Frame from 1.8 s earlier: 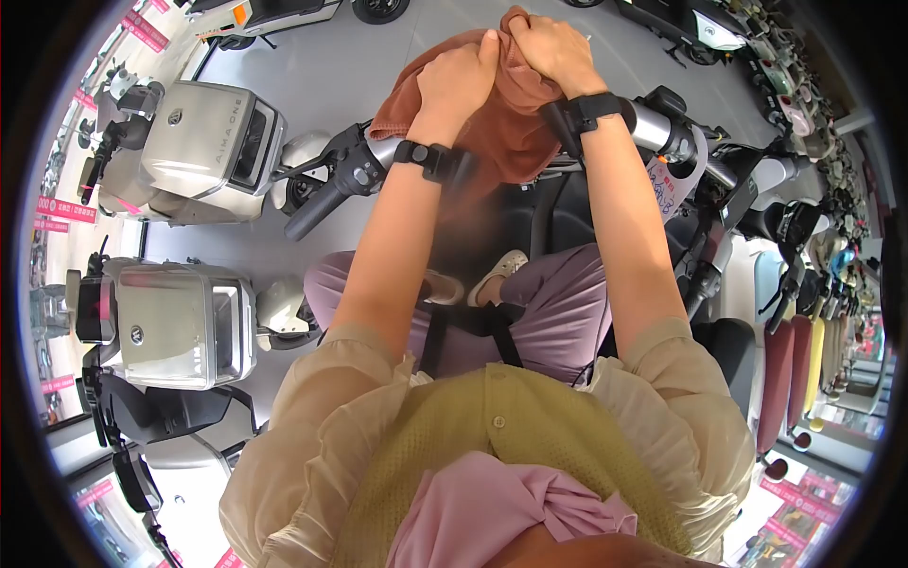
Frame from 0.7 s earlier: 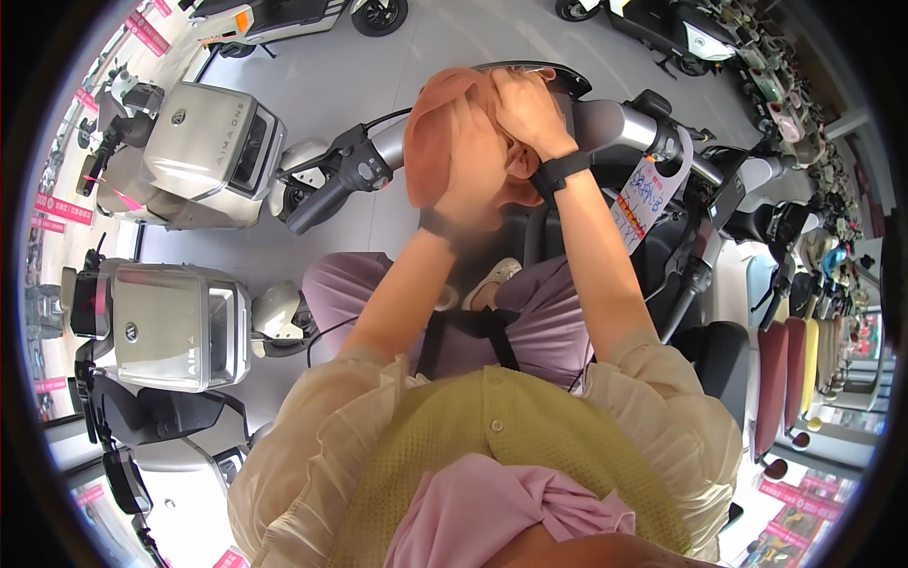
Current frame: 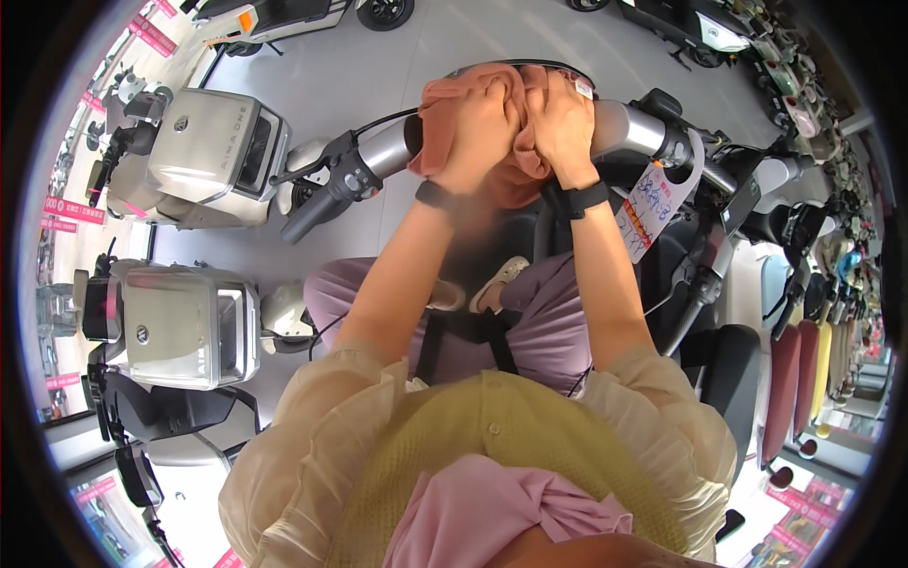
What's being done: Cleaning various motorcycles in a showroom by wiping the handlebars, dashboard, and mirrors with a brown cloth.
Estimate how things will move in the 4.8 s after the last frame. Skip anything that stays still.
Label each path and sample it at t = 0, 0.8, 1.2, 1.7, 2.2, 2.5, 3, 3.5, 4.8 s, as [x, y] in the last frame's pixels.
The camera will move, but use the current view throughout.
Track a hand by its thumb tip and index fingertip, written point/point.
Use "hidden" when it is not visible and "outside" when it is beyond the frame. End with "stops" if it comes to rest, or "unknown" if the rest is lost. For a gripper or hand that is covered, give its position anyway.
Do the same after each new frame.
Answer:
brown cleaning cloth: [514, 131] [484, 192] [373, 183] [367, 175] [381, 176] [383, 202] [354, 178] [362, 163] [388, 173]
left hand: [510, 98]/[502, 82] [504, 209]/[506, 191] [386, 182]/[370, 161] [337, 134]/[336, 137] [326, 141]/[327, 144] [316, 174]/[295, 162] [326, 168]/[309, 159] [321, 154]/[313, 148] [340, 172]/[333, 172]
right hand: [534, 85]/[541, 79] [524, 205]/[534, 174] [395, 175]/[402, 128] [353, 116]/[370, 113] [430, 143]/[426, 116] [456, 207]/[465, 178] [443, 120]/[445, 96] [376, 107]/[396, 88] [419, 138]/[421, 113]

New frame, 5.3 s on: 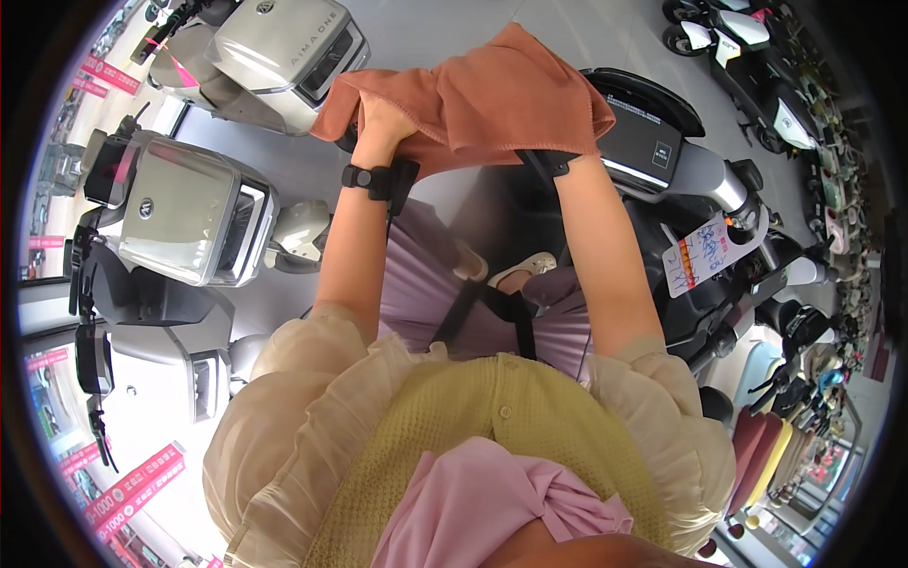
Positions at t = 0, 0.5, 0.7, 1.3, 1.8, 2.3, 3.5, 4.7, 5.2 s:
brown cleaning cloth: [471, 106] [481, 136] [474, 162] [577, 129] [584, 126] [621, 184] [654, 188] [727, 205] [704, 209]
left hand: [435, 97]/[421, 94] [445, 120]/[430, 101] [468, 143]/[460, 120] [602, 115]/[587, 117] [602, 124]/[598, 108] [627, 177]/[644, 166] [660, 188]/[676, 148] [747, 230]/[743, 209] [688, 217]/[680, 205]
right hand: [514, 80]/[506, 53] [483, 128]/[480, 105] [489, 156]/[494, 135] [634, 117]/[645, 100] [632, 107]/[635, 91] [691, 194]/[694, 181] [708, 197]/[699, 197] [748, 216]/[753, 218] [742, 212]/[752, 210]

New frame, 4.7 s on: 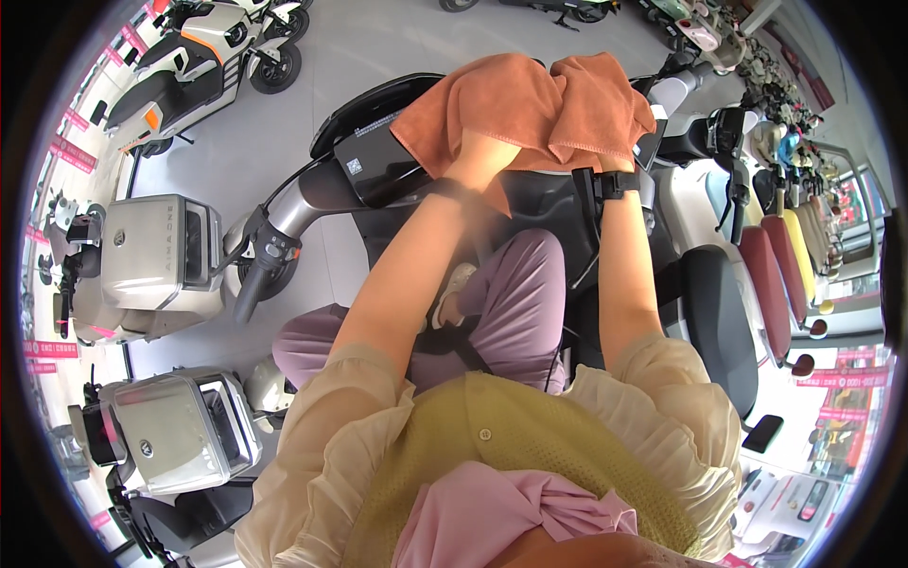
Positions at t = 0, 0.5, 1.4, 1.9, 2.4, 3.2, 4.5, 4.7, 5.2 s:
brown cleaning cloth: [532, 111] [505, 138] [467, 130] [463, 183] [505, 127] [461, 170] [398, 160] [400, 150] [388, 152]
left hand: [561, 116]/[542, 103] [498, 157]/[484, 154] [478, 139]/[462, 117] [451, 170]/[448, 150] [515, 130]/[508, 98] [418, 172]/[412, 159] [404, 160]/[395, 139] [399, 122]/[387, 109] [411, 136]/[391, 111]
right hand: [565, 99]/[573, 96] [540, 107]/[550, 95] [469, 85]/[467, 71] [528, 160]/[548, 153] [584, 98]/[575, 94] [491, 117]/[507, 93] [402, 132]/[407, 107] [387, 110]/[385, 98] [385, 131]/[387, 124]

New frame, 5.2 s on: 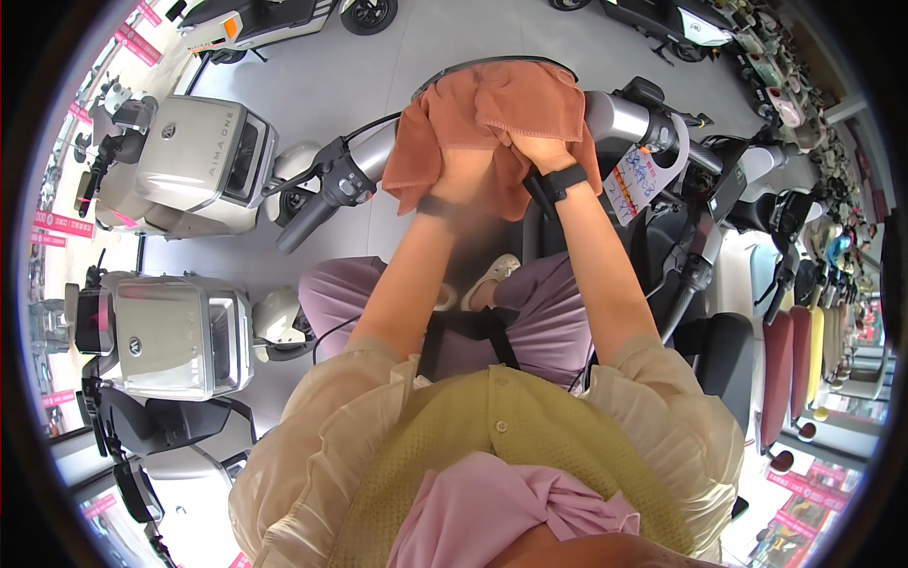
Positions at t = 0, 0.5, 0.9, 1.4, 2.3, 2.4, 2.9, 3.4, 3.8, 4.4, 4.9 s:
brown cleaning cloth: [491, 125] [493, 116] [488, 118] [487, 114] [501, 154] [499, 144] [500, 129] [499, 191] [489, 191] [488, 215] [476, 186]
left hand: [525, 119]/[512, 87] [506, 81]/[496, 67] [468, 58]/[458, 68] [493, 80]/[481, 68] [521, 168]/[513, 124] [514, 146]/[504, 103] [519, 121]/[507, 79] [500, 207]/[490, 174] [506, 207]/[502, 175] [485, 210]/[478, 207] [414, 166]/[405, 157]
right hand: [491, 104]/[494, 98] [507, 75]/[510, 51] [484, 32]/[486, 41] [504, 77]/[513, 65] [514, 149]/[525, 116] [509, 130]/[513, 108] [516, 102]/[517, 88] [505, 191]/[521, 162] [510, 166]/[536, 146] [505, 196]/[518, 180] [520, 150]/[530, 132]

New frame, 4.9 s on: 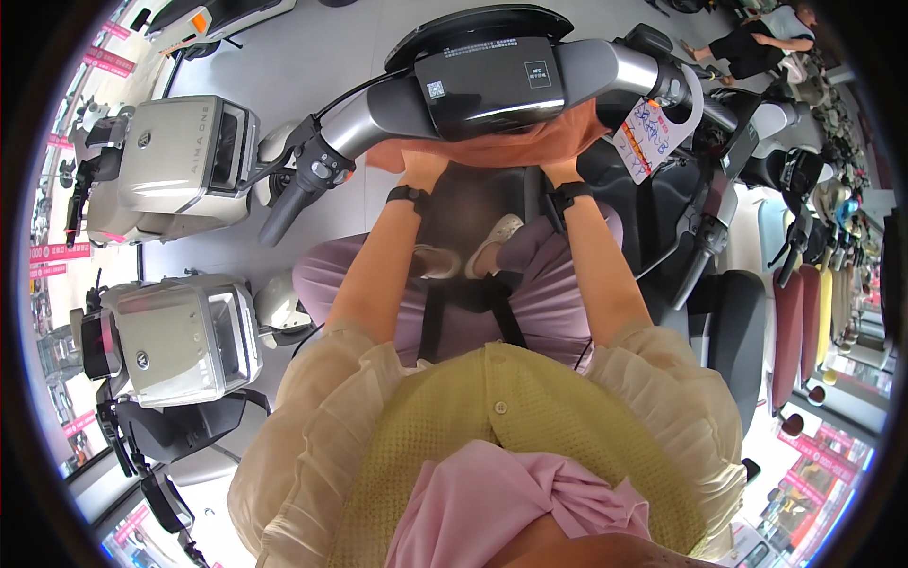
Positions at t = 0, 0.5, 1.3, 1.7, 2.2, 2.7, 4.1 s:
brown cleaning cloth: [490, 151] [520, 158] [497, 162] [486, 168] [515, 157] [513, 160] [498, 136]
left hand: [426, 131]/[417, 123] [459, 127]/[447, 104] [480, 126]/[477, 122] [470, 140]/[470, 136] [468, 139]/[445, 115] [463, 140]/[452, 126] [498, 135]/[493, 126]
right hand: [535, 113]/[545, 95] [550, 125]/[559, 105] [506, 136]/[514, 113] [484, 160]/[486, 142] [583, 104]/[584, 99] [551, 112]/[553, 105] [502, 119]/[514, 108]

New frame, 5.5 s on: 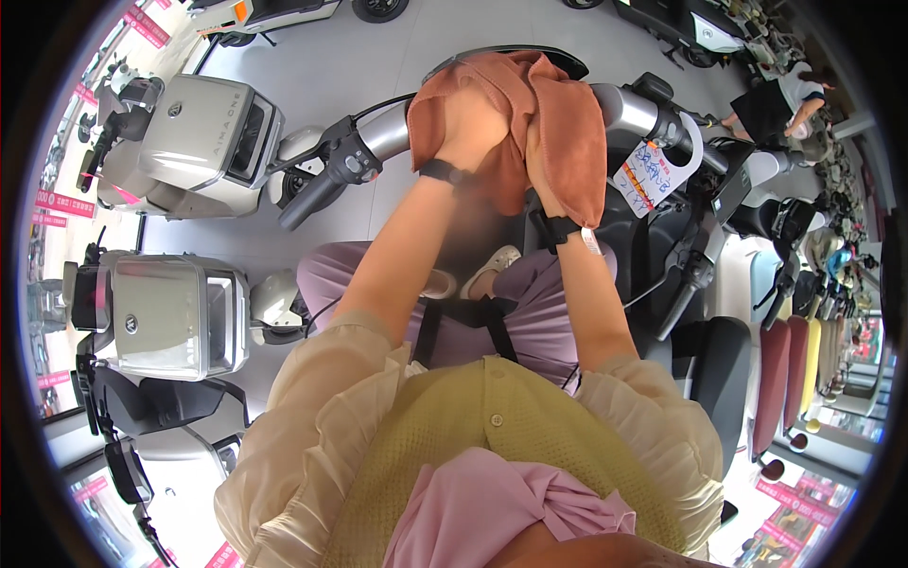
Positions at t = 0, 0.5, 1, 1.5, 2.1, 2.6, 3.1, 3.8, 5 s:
brown cleaning cloth: [516, 125] [497, 110] [500, 95] [508, 121] [512, 121] [513, 119] [492, 147] [386, 140] [330, 193]
left hand: [506, 95]/[500, 78] [512, 102]/[500, 72] [479, 61]/[473, 54] [503, 122]/[500, 113] [510, 92]/[500, 74] [512, 86]/[504, 74] [500, 146]/[491, 125] [379, 129]/[360, 106] [327, 208]/[311, 191]
right hand: [541, 123]/[552, 101] [517, 88]/[512, 60] [508, 65]/[503, 38] [515, 113]/[533, 84] [518, 87]/[523, 63] [520, 74]/[527, 67] [485, 115]/[488, 88] [379, 120]/[370, 99] [382, 192]/[377, 146]

